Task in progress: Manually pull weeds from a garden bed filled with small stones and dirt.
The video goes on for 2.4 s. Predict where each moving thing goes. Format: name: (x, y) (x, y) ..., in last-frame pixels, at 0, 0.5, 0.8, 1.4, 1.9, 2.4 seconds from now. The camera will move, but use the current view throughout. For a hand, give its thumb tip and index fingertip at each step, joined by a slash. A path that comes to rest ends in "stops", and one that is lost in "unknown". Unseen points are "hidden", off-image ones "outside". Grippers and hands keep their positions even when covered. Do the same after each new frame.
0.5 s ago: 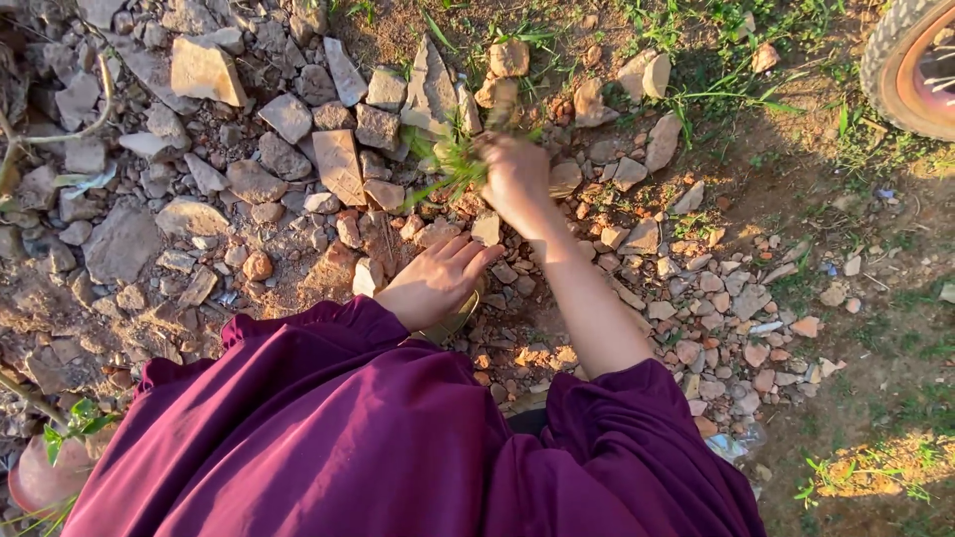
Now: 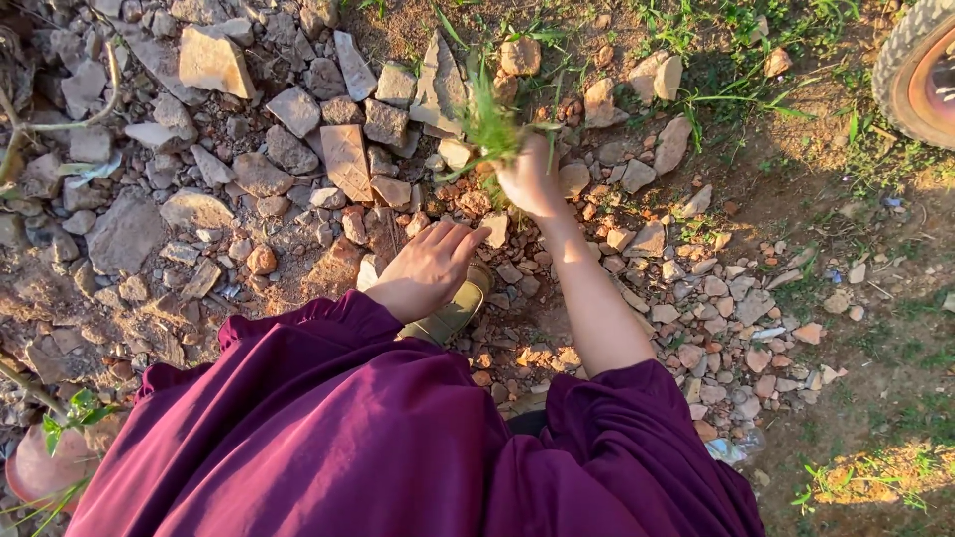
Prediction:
clump of green grass weeds: (492, 131) (460, 145) (494, 148) (454, 148) (475, 161) (534, 106)
right hand: (489, 149)/(490, 149) (494, 142)/(486, 121) (509, 143)/(508, 140) (492, 147)/(485, 141) (497, 152)/(493, 149) (518, 121)/(527, 116)

